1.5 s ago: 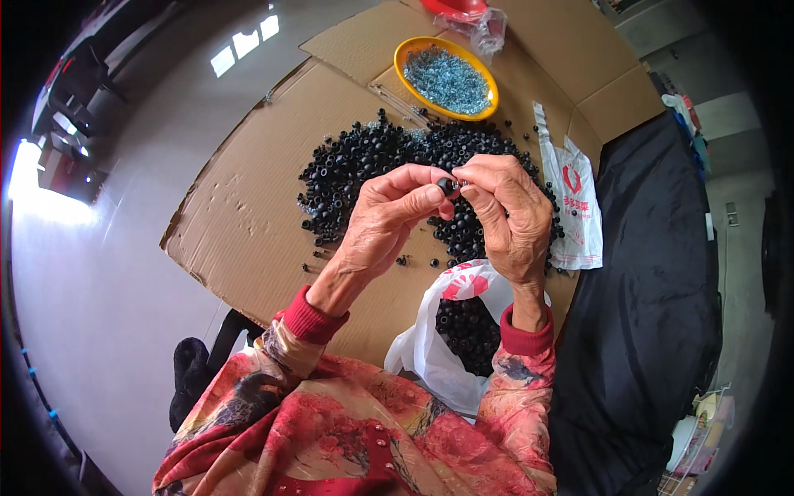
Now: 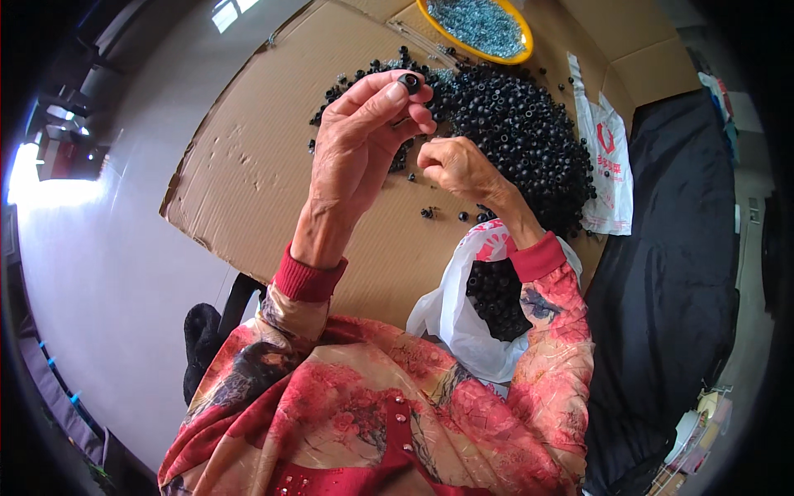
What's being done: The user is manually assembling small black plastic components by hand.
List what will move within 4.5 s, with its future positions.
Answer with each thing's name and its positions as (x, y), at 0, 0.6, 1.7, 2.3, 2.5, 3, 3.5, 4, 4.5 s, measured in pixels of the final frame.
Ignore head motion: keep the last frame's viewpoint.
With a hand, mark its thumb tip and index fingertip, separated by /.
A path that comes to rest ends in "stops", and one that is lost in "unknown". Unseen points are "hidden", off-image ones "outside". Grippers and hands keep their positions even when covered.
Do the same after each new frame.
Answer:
black plastic round cap: (409, 83) (447, 116) (490, 143) (490, 146) (488, 149) (491, 149) (490, 155) (503, 167) (500, 168)
small black plastic insert: hidden hidden (509, 137) (503, 139) (502, 142) (507, 149) (512, 155) stops
left hand: (391, 87)/(413, 78) (427, 115)/(453, 110) (474, 148)/(486, 136) (465, 140)/(486, 136) (467, 142)/(485, 139) (468, 143)/(484, 141) (468, 153)/(484, 150) (486, 160)/(498, 158) (481, 162)/(497, 162)
right hand: (430, 167)/(433, 167) (441, 158)/(442, 153) (512, 144)/(513, 130) (510, 145)/(509, 131) (510, 146)/(507, 133) (494, 163)/(512, 133) (494, 168)/(511, 140) (523, 167)/(521, 157) (521, 167)/(521, 156)

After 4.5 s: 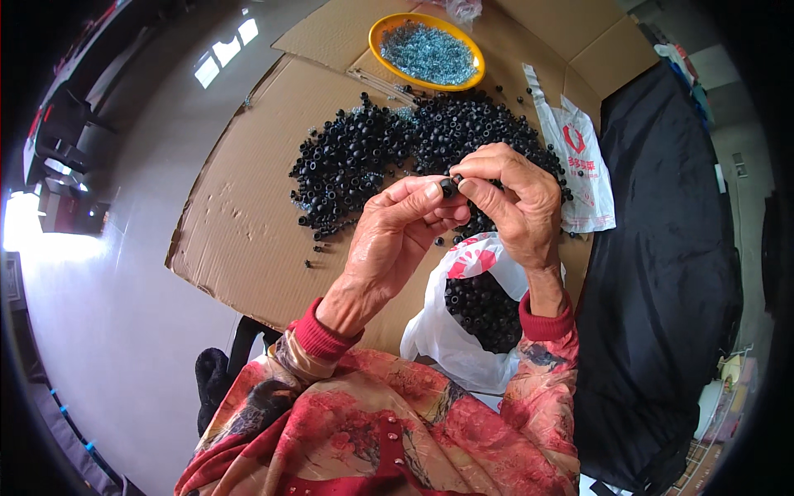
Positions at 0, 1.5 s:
left hand: (429, 185)/(446, 183) (424, 201)/(445, 191)
right hand: (465, 182)/(462, 173) (451, 215)/(465, 188)

